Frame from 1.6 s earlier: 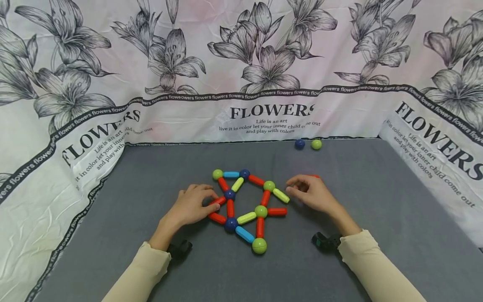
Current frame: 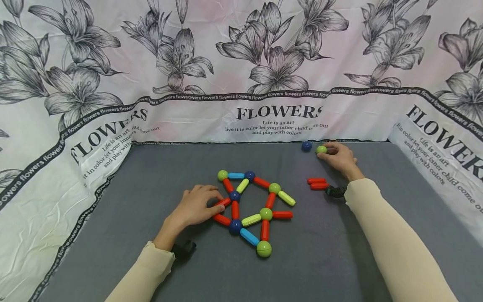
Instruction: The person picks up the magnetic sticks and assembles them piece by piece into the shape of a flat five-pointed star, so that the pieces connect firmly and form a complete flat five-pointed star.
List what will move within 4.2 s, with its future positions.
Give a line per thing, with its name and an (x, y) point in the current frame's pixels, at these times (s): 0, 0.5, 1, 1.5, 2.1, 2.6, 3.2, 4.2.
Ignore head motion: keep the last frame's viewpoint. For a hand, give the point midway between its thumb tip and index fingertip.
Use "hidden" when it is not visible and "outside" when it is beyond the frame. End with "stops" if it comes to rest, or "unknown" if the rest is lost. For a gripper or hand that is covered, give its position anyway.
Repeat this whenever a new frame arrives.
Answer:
magnetic stick and ball star assembly: (251, 208) (251, 208) (251, 208) (251, 208) (251, 207) (248, 205) (244, 202) (245, 197)
green magnetic ball: (321, 151) (324, 157) (306, 203) (299, 207) (297, 209) (292, 217) (279, 230) (270, 235)
right hand: (324, 150) (325, 157) (308, 205) (298, 209) (293, 211) (288, 213) (283, 226) (324, 189)

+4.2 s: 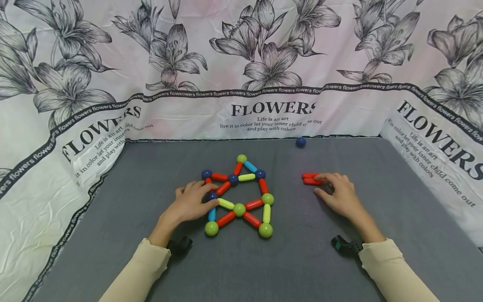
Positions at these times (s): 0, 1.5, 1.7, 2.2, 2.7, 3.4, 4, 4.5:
red magnetic stick: (312, 182) (276, 185) stops
red magnetic stick: (310, 175) (310, 175) (310, 175) (310, 177) (283, 193) (279, 198) stops
right hand: (318, 184) (282, 186) (285, 184) (313, 176) (287, 192) (284, 197) (284, 189) (283, 197)

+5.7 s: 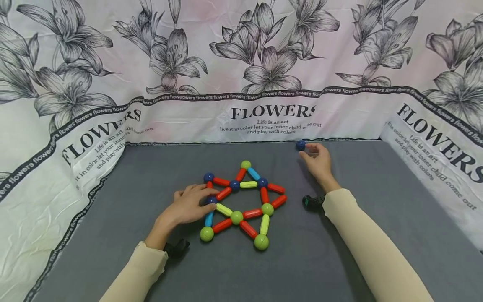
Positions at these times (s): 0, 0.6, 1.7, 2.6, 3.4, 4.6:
magnetic stick and ball star assembly: (241, 200) (241, 200) (241, 200) (252, 202) (255, 203) (251, 194)
green magnetic ball: (261, 242) (261, 242) (261, 242) (292, 229) (302, 213) (291, 182)
red magnetic stick: (276, 189) (276, 189) (276, 189) (274, 178) (264, 173) (243, 165)
red magnetic stick: (279, 201) (279, 201) (279, 201) (284, 187) (276, 178) (256, 165)
dark blue magnetic ball: (300, 146) (297, 154) (291, 193) (288, 177) (275, 168) (250, 157)
right hand: (306, 149) (298, 153) (288, 197) (298, 183) (290, 191) (293, 183)

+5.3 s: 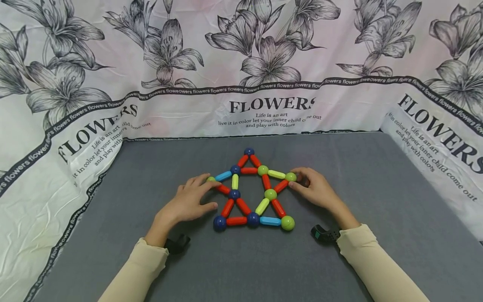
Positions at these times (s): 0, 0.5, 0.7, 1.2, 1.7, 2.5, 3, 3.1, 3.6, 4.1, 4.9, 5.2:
magnetic stick and ball star assembly: (251, 190) (251, 196) (252, 196) (252, 196) (251, 196) (250, 200) stops
red magnetic stick: (242, 161) (241, 166) (242, 166) (242, 166) (241, 167) (241, 169) stops
left hand: (223, 195) (223, 198) (224, 197) (231, 196) (239, 200) (241, 204) (238, 206) (238, 206) (236, 206) (236, 207) (226, 193) (212, 189)
right hand: (293, 178) (293, 182) (293, 182) (288, 181) (269, 200) (269, 204) (269, 204) (269, 204) (269, 204) (269, 204) (279, 188) (296, 175)

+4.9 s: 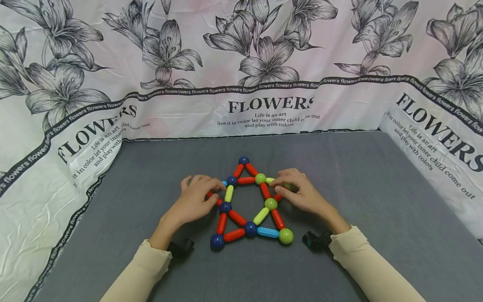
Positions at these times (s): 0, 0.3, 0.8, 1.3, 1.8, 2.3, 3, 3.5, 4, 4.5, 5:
green magnetic ball: (289, 183) (289, 183) (290, 185) (292, 185) (292, 185) (294, 187) (294, 212) (284, 221) stops
red magnetic stick: (239, 170) (239, 170) (240, 170) (241, 168) (242, 169) (244, 169) (257, 171) (261, 173) stops
red magnetic stick: (251, 169) (251, 169) (252, 170) (255, 168) (255, 169) (257, 169) (270, 177) (272, 180) stops
dark blue magnetic ball: (244, 160) (244, 160) (245, 160) (247, 158) (248, 159) (250, 160) (269, 166) (274, 169) stops
left hand: (225, 193) (211, 189) (213, 188) (215, 187) (216, 188) (218, 186) (219, 190) (217, 191) (218, 189) (225, 194) (226, 215)
right hand: (277, 187) (294, 175) (292, 185) (292, 186) (292, 186) (291, 187) (292, 196) (291, 190) (284, 192) (273, 193) (272, 193)

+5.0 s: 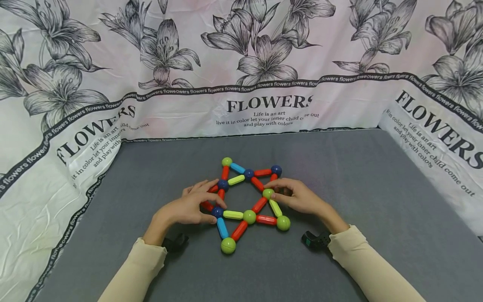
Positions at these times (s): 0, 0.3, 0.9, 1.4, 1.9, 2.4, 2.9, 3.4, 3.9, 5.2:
magnetic stick and ball star assembly: (241, 196) (242, 196) (242, 197) (242, 196) (247, 186) (253, 188) (247, 197) stops
green magnetic ball: (283, 223) (283, 224) (283, 225) (283, 222) (293, 186) (292, 171) (289, 182) stops
red magnetic stick: (263, 172) (264, 173) (264, 174) (263, 172) (251, 159) (243, 162) (238, 169) stops
red magnetic stick: (274, 178) (274, 178) (275, 178) (272, 182) (263, 161) (255, 160) (251, 168) stops
dark blue magnetic ball: (276, 170) (277, 170) (278, 172) (276, 170) (260, 152) (246, 152) (243, 159) stops
left hand: (225, 215) (225, 214) (225, 214) (226, 212) (236, 209) (220, 187) (213, 188) (211, 188) (213, 188) (210, 184)
right hand: (272, 192) (272, 193) (272, 194) (272, 194) (287, 180) (294, 175) (292, 184) (291, 185) (293, 189) (293, 182)

